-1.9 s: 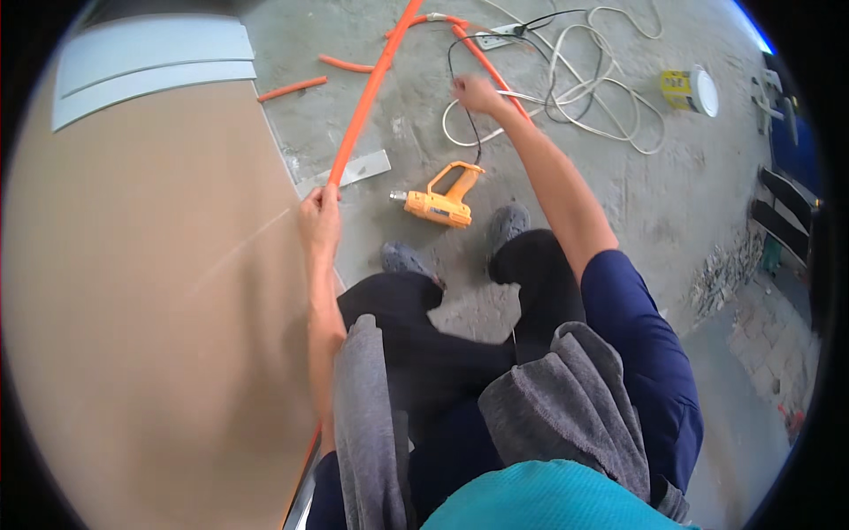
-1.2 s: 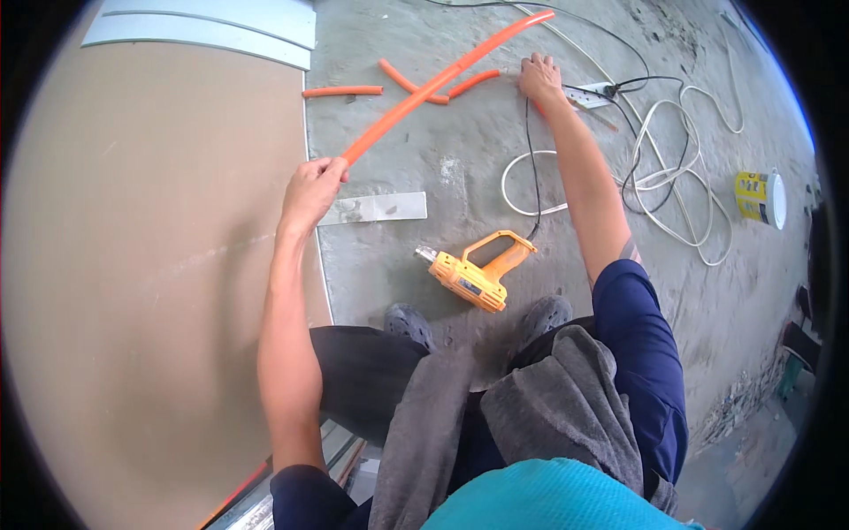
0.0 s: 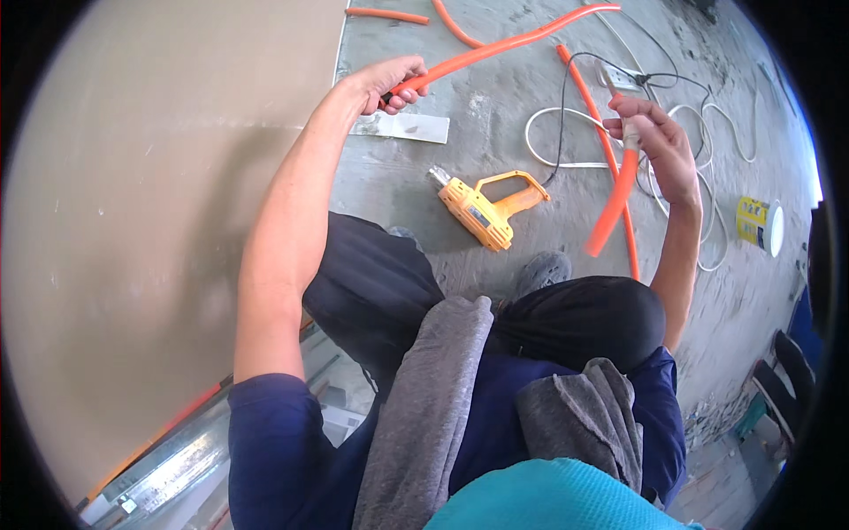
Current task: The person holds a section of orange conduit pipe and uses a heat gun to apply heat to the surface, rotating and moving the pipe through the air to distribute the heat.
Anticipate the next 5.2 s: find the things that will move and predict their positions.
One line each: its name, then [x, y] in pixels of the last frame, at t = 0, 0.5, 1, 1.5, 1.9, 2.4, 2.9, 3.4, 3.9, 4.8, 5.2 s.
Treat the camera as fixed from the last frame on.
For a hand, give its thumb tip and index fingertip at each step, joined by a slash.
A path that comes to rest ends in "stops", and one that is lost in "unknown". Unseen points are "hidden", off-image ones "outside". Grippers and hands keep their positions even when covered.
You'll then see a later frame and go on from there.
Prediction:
long orange conduit pipe: [505, 44] [519, 60] [507, 0] outside outside outside outside outside outside outside outside
hacksaw blade with orange pipe handle: [631, 130] [605, 104] [509, 81] [453, 57] [454, 60] [465, 58] [470, 76] [509, 93] [505, 71] [506, 69] [498, 60]
left hand: [428, 68]/[422, 88] [428, 78]/[417, 97] [407, 41]/[407, 63] [382, 11]/[394, 33] [381, 18]/[394, 38] [380, 15]/[385, 37] [404, 24]/[405, 47] [435, 29]/[434, 52] [445, 29]/[445, 51] [446, 32]/[436, 37] [436, 25]/[420, 38]
right hand: [634, 113]/[617, 101] [614, 129]/[607, 74] [505, 92]/[496, 61] [456, 77]/[441, 44] [457, 80]/[444, 51] [472, 66]/[456, 36] [476, 87]/[464, 57] [512, 106]/[499, 73] [513, 88]/[500, 52] [513, 86]/[502, 53] [502, 81]/[488, 46]

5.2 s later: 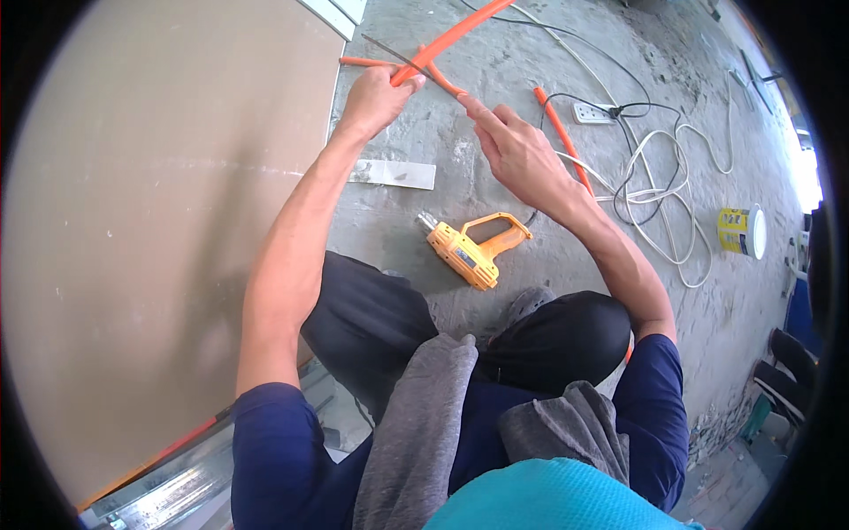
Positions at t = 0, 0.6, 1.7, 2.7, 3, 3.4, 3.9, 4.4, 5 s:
long orange conduit pipe: [464, 28] [467, 22] [485, 12] [500, 158] [490, 177] [405, 129] [343, 131] [351, 120] [359, 120]
hacksaw blade with orange pipe handle: [475, 110] [452, 93] [525, 102] [619, 206] [630, 210] [598, 165] [529, 132] [544, 134] [537, 142]
left hand: [422, 77]/[408, 90] [423, 77]/[421, 75] [494, 82]/[494, 74] [557, 179]/[565, 156] [557, 194]/[543, 194] [523, 89]/[512, 90] [454, 54]/[443, 79] [450, 53]/[441, 66] [463, 50]/[451, 76]
right hand: [480, 129]/[467, 97] [470, 111]/[452, 80] [485, 106]/[504, 108] [595, 211]/[602, 209] [605, 207]/[611, 209] [594, 176]/[601, 143] [529, 149]/[520, 100] [543, 146]/[540, 101] [538, 156]/[530, 112]

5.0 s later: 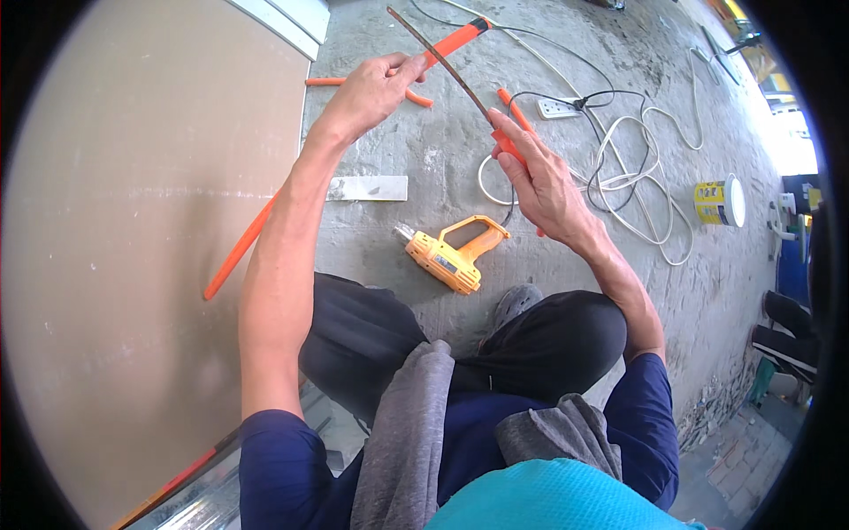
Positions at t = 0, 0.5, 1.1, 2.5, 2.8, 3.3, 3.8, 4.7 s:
long orange conduit pipe: [329, 135] [334, 135] [408, 175] [427, 163] [430, 160] [412, 151] [420, 160] [424, 130]
hacksaw blade with orange pipe handle: [504, 139] [505, 136] [521, 188] [539, 165] [544, 168] [539, 177] [535, 162] [562, 185]
left hand: [425, 57]/[416, 84] [432, 56]/[418, 87] [490, 144]/[470, 148] [510, 140]/[494, 138] [510, 140]/[493, 138] [499, 128]/[481, 128] [509, 139]/[493, 139] [524, 111]/[505, 113]
right hand: [507, 153]/[495, 110] [507, 153]/[497, 107] [521, 197]/[517, 167] [540, 181]/[540, 148] [544, 187]/[544, 154] [538, 194]/[541, 160] [535, 176]/[538, 141] [562, 194]/[571, 159]

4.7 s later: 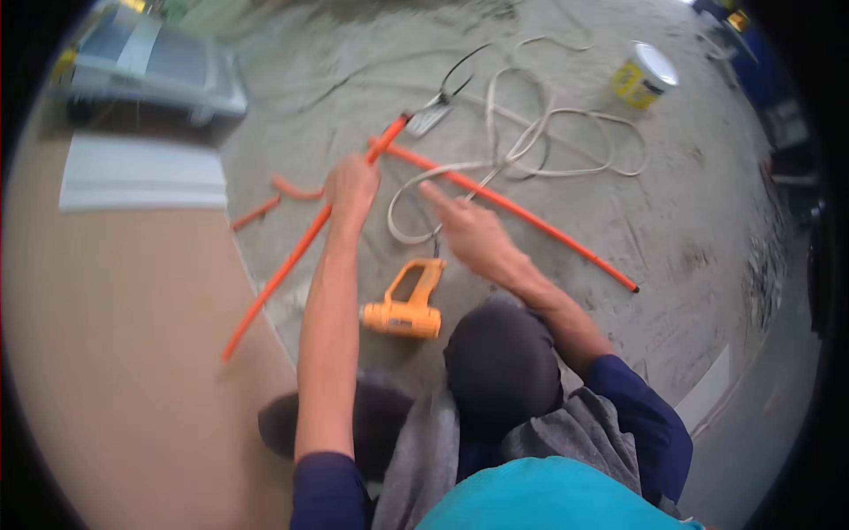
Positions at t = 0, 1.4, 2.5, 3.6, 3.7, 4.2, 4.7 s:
long orange conduit pipe: [310, 232] [303, 244] [316, 249] [316, 256] [322, 244] [336, 235] [312, 240]
hacksaw blade with orange pipe handle: [436, 204] [423, 208] [400, 202] [402, 201] [424, 210] [422, 186] [427, 203]
left hand: [378, 159]/[367, 170] [360, 176]/[353, 181] [364, 183]/[354, 194] [375, 186]/[365, 194] [371, 177]/[361, 186] [380, 170]/[371, 176] [370, 168]/[363, 175]
right hand: [444, 212]/[428, 176] [426, 213]/[407, 184] [412, 212]/[395, 185] [424, 216]/[404, 180] [440, 226]/[419, 188] [430, 204]/[415, 170] [428, 202]/[411, 171]

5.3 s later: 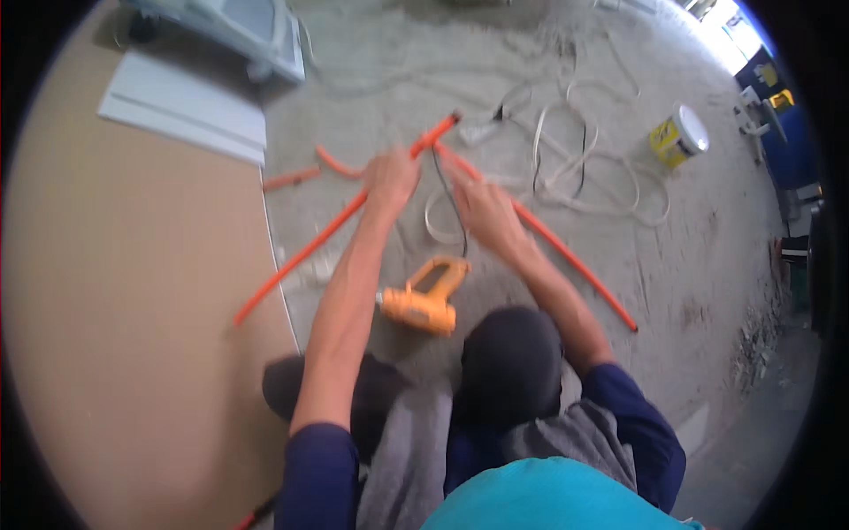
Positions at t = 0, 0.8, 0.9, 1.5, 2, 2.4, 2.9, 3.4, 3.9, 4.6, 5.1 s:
long orange conduit pipe: [345, 213] [310, 178] [301, 174] [285, 163] [292, 167] [293, 167] [351, 242] [366, 234] stops
hacksaw blade with orange pipe handle: [460, 185] [407, 145] [401, 138] [374, 126] [385, 128] [391, 127] [427, 217] [429, 221] [438, 214] [438, 226] [438, 204]
left hand: [413, 159]/[401, 164] [381, 128]/[366, 136] [367, 116]/[351, 124] [344, 107]/[335, 113] [362, 103]/[351, 110] [362, 103]/[353, 110] [408, 197]/[395, 200] outside outside outside [279, 391]/[271, 392]
right hand: [461, 194]/[450, 163] [409, 157]/[400, 128] [394, 146]/[389, 117] [365, 129]/[366, 110] [376, 126]/[378, 107] [384, 127]/[383, 108] [420, 213]/[417, 203] [425, 218]/[422, 208] [429, 211]/[427, 202] [433, 222]/[430, 215] [434, 201]/[430, 191]

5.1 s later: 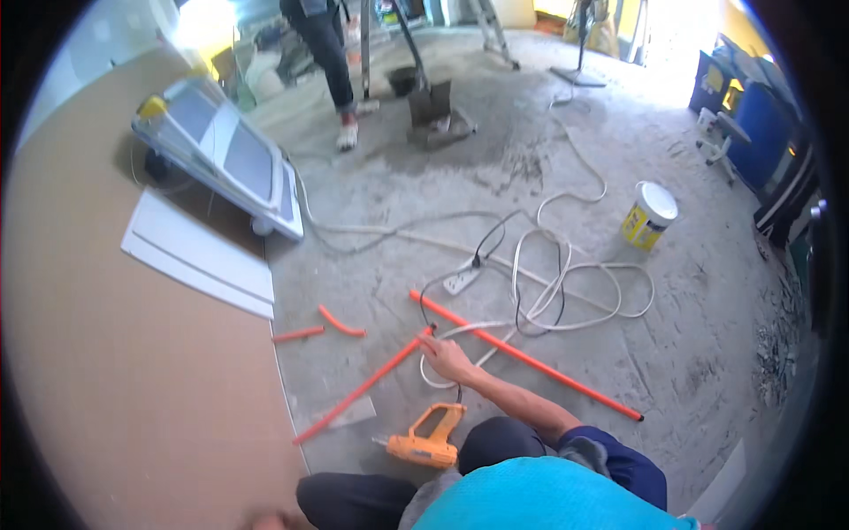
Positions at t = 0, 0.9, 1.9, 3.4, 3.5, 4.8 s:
long orange conduit pipe: [373, 380] [341, 394] [341, 313] [358, 337] [360, 335] [387, 350]
hacksaw blade with orange pipe handle: [428, 346] [488, 367] [464, 302] [453, 322] [455, 323] [476, 335]
left hand: [292, 508]/[284, 508] [386, 357]/[378, 344] [394, 280]/[392, 263] [426, 292]/[418, 289] [429, 291]/[421, 290] [443, 308]/[435, 309]
right hand: [425, 344]/[420, 334] [488, 376]/[483, 352] [463, 309]/[463, 278] [454, 330]/[451, 302] [454, 330]/[452, 303] [478, 342]/[473, 322]

